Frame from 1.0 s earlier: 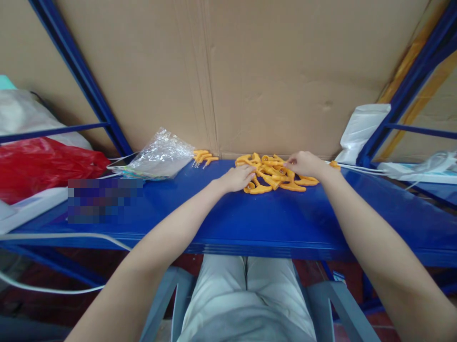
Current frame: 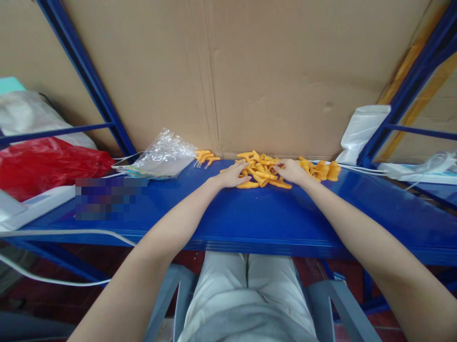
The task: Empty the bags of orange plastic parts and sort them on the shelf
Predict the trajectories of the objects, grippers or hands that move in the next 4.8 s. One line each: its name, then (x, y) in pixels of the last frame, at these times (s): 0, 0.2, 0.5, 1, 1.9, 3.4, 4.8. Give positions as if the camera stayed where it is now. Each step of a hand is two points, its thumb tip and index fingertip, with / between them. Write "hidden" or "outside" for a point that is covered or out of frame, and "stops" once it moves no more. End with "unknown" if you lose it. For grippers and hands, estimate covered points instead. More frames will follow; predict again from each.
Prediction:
left hand: (251, 178)/(250, 164) (250, 178)/(251, 165) (250, 178)/(251, 165) (243, 174)/(250, 165) (241, 170)/(249, 166) (247, 156)/(245, 154) (249, 162)/(253, 156)
right hand: (275, 166)/(271, 169) (292, 165)/(293, 163) (291, 171)/(295, 165) unknown

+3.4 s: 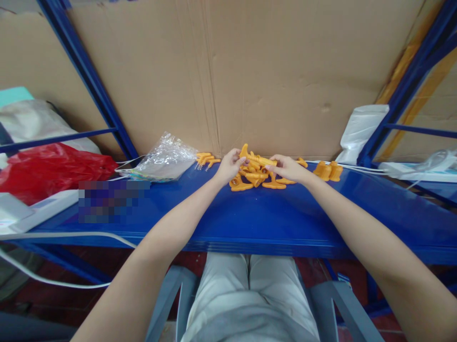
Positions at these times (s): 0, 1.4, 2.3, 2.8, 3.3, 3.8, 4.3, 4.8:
orange T-handle corkscrew: (246, 154) (252, 158) (249, 155) (250, 157) (253, 158) (250, 164) (245, 155) (245, 155)
left hand: (247, 157)/(244, 156) (249, 164)/(253, 158) (251, 159)/(249, 156) (253, 161)/(249, 158) (256, 161)/(253, 160) (250, 158)/(254, 159) (246, 156)/(244, 157) (246, 155)/(244, 156)
right hand: (264, 166)/(265, 166) (266, 172)/(261, 168) (274, 160)/(269, 154) (270, 165)/(264, 160) (276, 161)/(269, 162) (273, 159)/(268, 160) (265, 170)/(259, 165) (271, 165)/(268, 161)

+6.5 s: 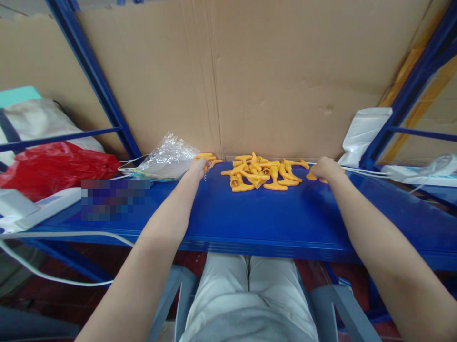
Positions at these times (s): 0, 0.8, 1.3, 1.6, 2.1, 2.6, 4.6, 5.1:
orange T-handle corkscrew: (206, 165) (214, 157) (218, 153) (216, 156) (218, 159) (215, 158) stops
right hand: (313, 170)/(313, 174) (310, 164)/(310, 164) (308, 165)/(310, 165) (307, 165)/(309, 167) (307, 167)/(308, 169) (306, 166)/(307, 167) stops

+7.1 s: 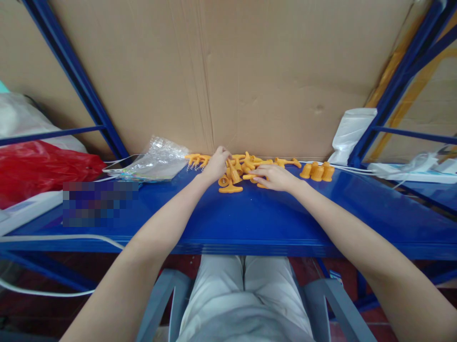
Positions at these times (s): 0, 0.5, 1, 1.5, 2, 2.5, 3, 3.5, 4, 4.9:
orange T-handle corkscrew: (227, 157) (233, 145) (236, 149) (236, 149) (236, 158) (236, 158) (241, 161) stops
orange plastic corkscrew sleeve: (234, 175) (246, 161) (248, 165) (253, 159) (260, 159) (260, 161) (262, 168) (262, 164) (260, 162) (261, 165)
left hand: (223, 160)/(232, 159) (228, 144)/(231, 141) (230, 149)/(233, 143) (231, 147)/(229, 143) (240, 157)/(239, 159) (242, 160)/(239, 161) (247, 165)/(245, 161) (249, 164)/(247, 161) stops
right hand: (253, 178)/(247, 176) (250, 171)/(250, 170) (245, 171)/(245, 169) (251, 164)/(253, 167) (264, 161)/(259, 156) (264, 153)/(264, 161) (259, 172)/(259, 171) (263, 167)/(258, 163) (263, 164)/(260, 160) (259, 169)/(258, 171)

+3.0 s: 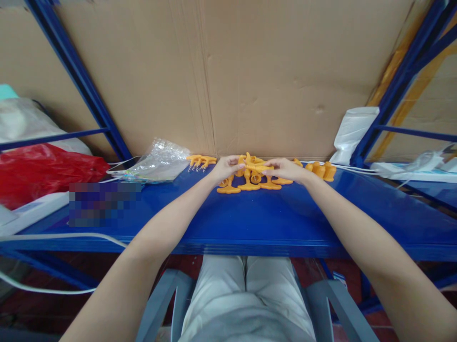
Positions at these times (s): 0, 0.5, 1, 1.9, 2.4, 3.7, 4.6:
left hand: (248, 166)/(246, 162) (250, 165)/(247, 161) (247, 160)/(245, 162) (250, 162)/(247, 161) (247, 156)/(242, 160) (245, 162)/(244, 159) (245, 164)/(250, 160)
right hand: (260, 172)/(260, 172) (264, 168)/(259, 164) (264, 164)/(261, 161) (259, 170)/(259, 172) (263, 162)/(258, 157) (264, 164)/(260, 160) (258, 177)/(268, 179)

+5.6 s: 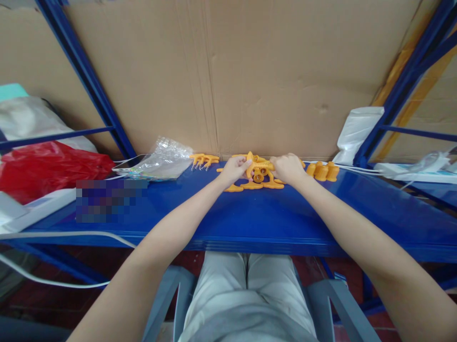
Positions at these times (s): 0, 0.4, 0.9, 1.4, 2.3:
orange plastic corkscrew sleeve: (268, 165) (264, 166) (269, 159) (282, 156) (300, 168)
left hand: (255, 160)/(251, 166) (246, 161)/(247, 161) (246, 157)/(245, 159) stops
right hand: (272, 167)/(271, 166) (263, 171)/(263, 169) (271, 161)/(267, 160) (278, 157)/(279, 155) (303, 165)/(299, 162)

